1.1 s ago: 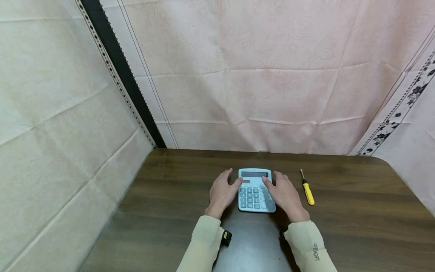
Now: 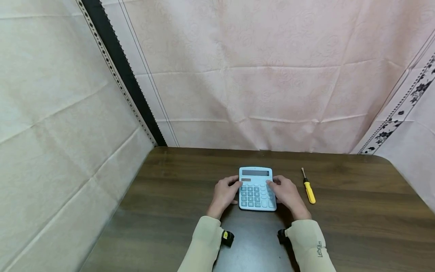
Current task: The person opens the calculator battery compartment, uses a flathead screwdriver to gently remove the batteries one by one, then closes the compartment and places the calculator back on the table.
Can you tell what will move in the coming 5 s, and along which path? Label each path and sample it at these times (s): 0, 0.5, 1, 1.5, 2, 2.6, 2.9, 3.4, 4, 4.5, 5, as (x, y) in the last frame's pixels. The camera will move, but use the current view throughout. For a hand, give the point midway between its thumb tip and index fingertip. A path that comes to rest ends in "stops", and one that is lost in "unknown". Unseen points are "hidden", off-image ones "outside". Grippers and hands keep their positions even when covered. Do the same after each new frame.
light blue calculator: (257, 189) (256, 189) (256, 188) (255, 188) (255, 187) (255, 184) (255, 182) (256, 179) (255, 178) (255, 178) (255, 182)
left hand: (238, 178) (239, 179) (238, 180) (238, 180) (236, 179) (237, 177) (237, 175) (237, 171) (236, 169) (234, 168) (233, 172)
right hand: (269, 181) (269, 181) (269, 181) (270, 180) (270, 178) (272, 176) (272, 174) (271, 171) (273, 169) (274, 168) (271, 171)

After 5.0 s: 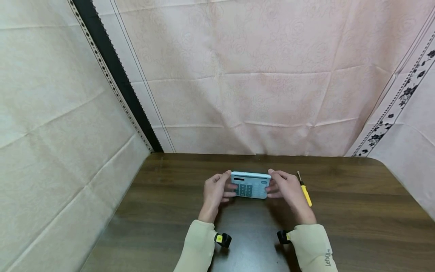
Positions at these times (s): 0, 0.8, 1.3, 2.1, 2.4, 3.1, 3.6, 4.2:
light blue calculator: (250, 185) (250, 190) (250, 194) stops
left hand: (229, 176) (234, 180) (236, 183) stops
right hand: (267, 174) (264, 184) (263, 188) stops

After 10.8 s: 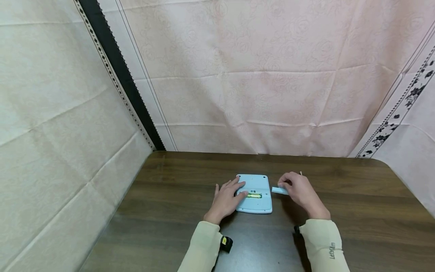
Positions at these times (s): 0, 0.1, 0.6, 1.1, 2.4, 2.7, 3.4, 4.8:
yellow-handled screwdriver: (301, 174) (301, 174) (301, 174) (301, 174) (301, 174) (301, 174) (307, 191) (302, 172)
right hand: (278, 186) (279, 188) (281, 192) (279, 194) (296, 184) (304, 189) (305, 202) (306, 171)

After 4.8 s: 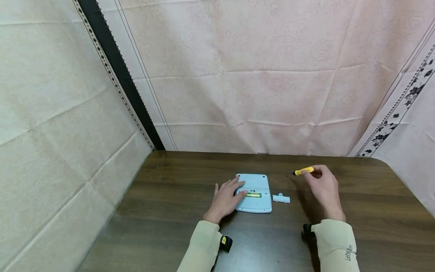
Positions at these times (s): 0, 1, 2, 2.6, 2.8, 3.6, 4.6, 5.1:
yellow-handled screwdriver: (300, 172) (300, 172) (293, 171) (282, 171) (279, 172) (266, 176) (273, 175) (277, 175)
right hand: (306, 170) (301, 165) (295, 162) (285, 162) (282, 162) (268, 167) (275, 167) (282, 167)

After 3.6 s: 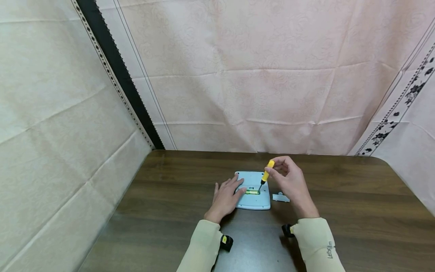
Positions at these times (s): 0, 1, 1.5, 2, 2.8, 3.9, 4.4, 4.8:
yellow-handled screwdriver: (266, 175) (272, 174) (277, 174) (279, 174) (268, 174) (266, 174) (273, 173) (273, 173)
right hand: (268, 166) (275, 166) (282, 166) (283, 167) (270, 166) (268, 166) (276, 164) (276, 163)

